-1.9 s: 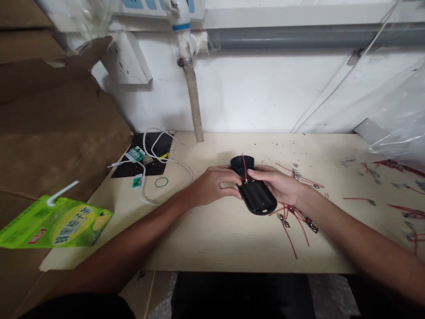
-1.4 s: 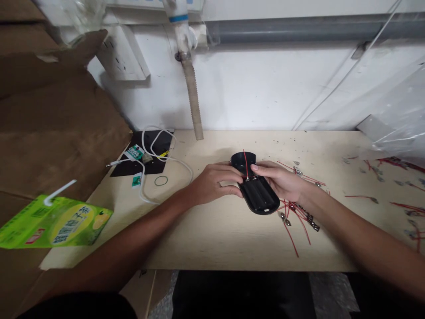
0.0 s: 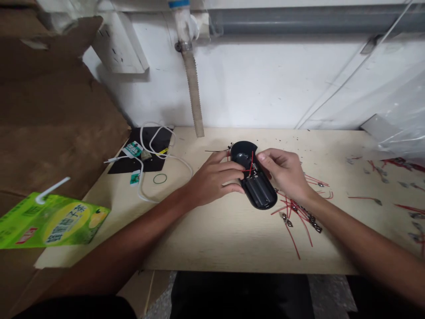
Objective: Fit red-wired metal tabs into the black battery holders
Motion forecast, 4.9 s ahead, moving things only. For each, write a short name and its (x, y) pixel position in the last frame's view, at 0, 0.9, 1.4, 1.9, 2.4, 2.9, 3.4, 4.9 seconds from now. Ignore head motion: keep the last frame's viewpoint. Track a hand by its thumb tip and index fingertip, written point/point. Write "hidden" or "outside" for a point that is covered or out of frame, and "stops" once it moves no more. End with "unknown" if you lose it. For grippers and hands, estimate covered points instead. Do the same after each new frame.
black battery holder: (254, 175) (251, 182) (249, 184) (251, 184) (249, 178) (254, 180) (252, 173) (268, 223)
red-wired metal tab: (252, 165) (246, 172) (242, 179) (243, 179) (243, 174) (241, 172) (243, 169) (272, 228)
left hand: (247, 191)/(244, 180) (246, 194)/(240, 185) (244, 197)/(238, 189) (245, 196)/(240, 189) (246, 190)/(240, 182) (249, 190)/(248, 183) (250, 189)/(246, 179) (215, 149)/(220, 153)
right hand: (256, 156)/(257, 166) (249, 178)/(248, 182) (246, 180)/(246, 187) (246, 180)/(246, 184) (249, 171)/(251, 163) (243, 181)/(242, 168) (248, 176)/(244, 165) (284, 213)/(260, 203)

